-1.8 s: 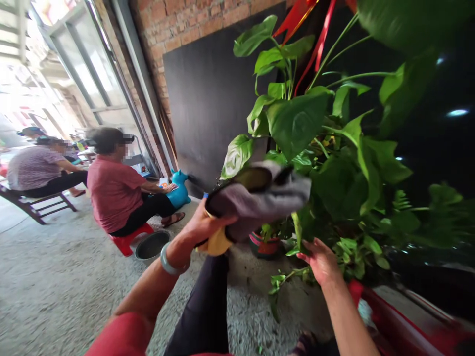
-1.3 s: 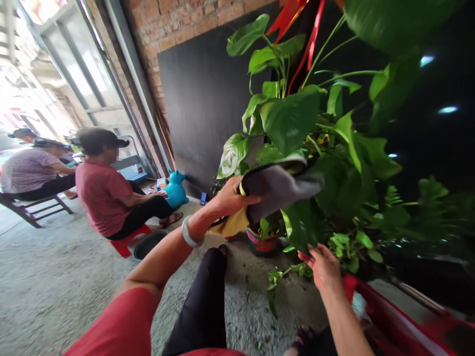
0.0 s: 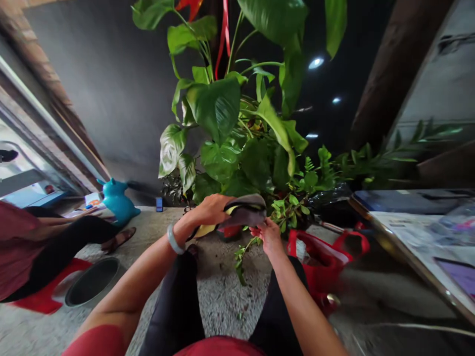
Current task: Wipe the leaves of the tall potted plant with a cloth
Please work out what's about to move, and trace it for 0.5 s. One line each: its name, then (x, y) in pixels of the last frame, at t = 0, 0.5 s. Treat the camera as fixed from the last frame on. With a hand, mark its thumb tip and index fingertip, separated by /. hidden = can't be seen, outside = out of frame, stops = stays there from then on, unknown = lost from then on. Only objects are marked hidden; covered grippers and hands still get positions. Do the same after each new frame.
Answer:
gray and yellow cloth: (239, 213) (215, 235)
left hand: (230, 212)/(238, 206) (203, 235)/(213, 227)

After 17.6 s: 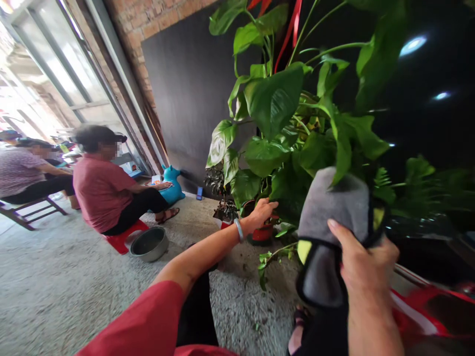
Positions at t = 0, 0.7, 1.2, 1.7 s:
gray and yellow cloth: hidden (269, 206) (273, 226) (272, 151)
left hand: (280, 203)/(281, 204) (249, 195)/(248, 196) (266, 253)/(270, 237) (263, 172)/(266, 149)

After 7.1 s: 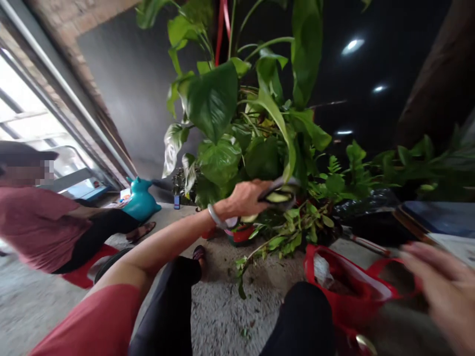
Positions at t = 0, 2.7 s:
left hand: (264, 203)/(270, 188) (241, 231)/(239, 205)
right hand: (376, 252)/(378, 248) (276, 194)/(290, 187)

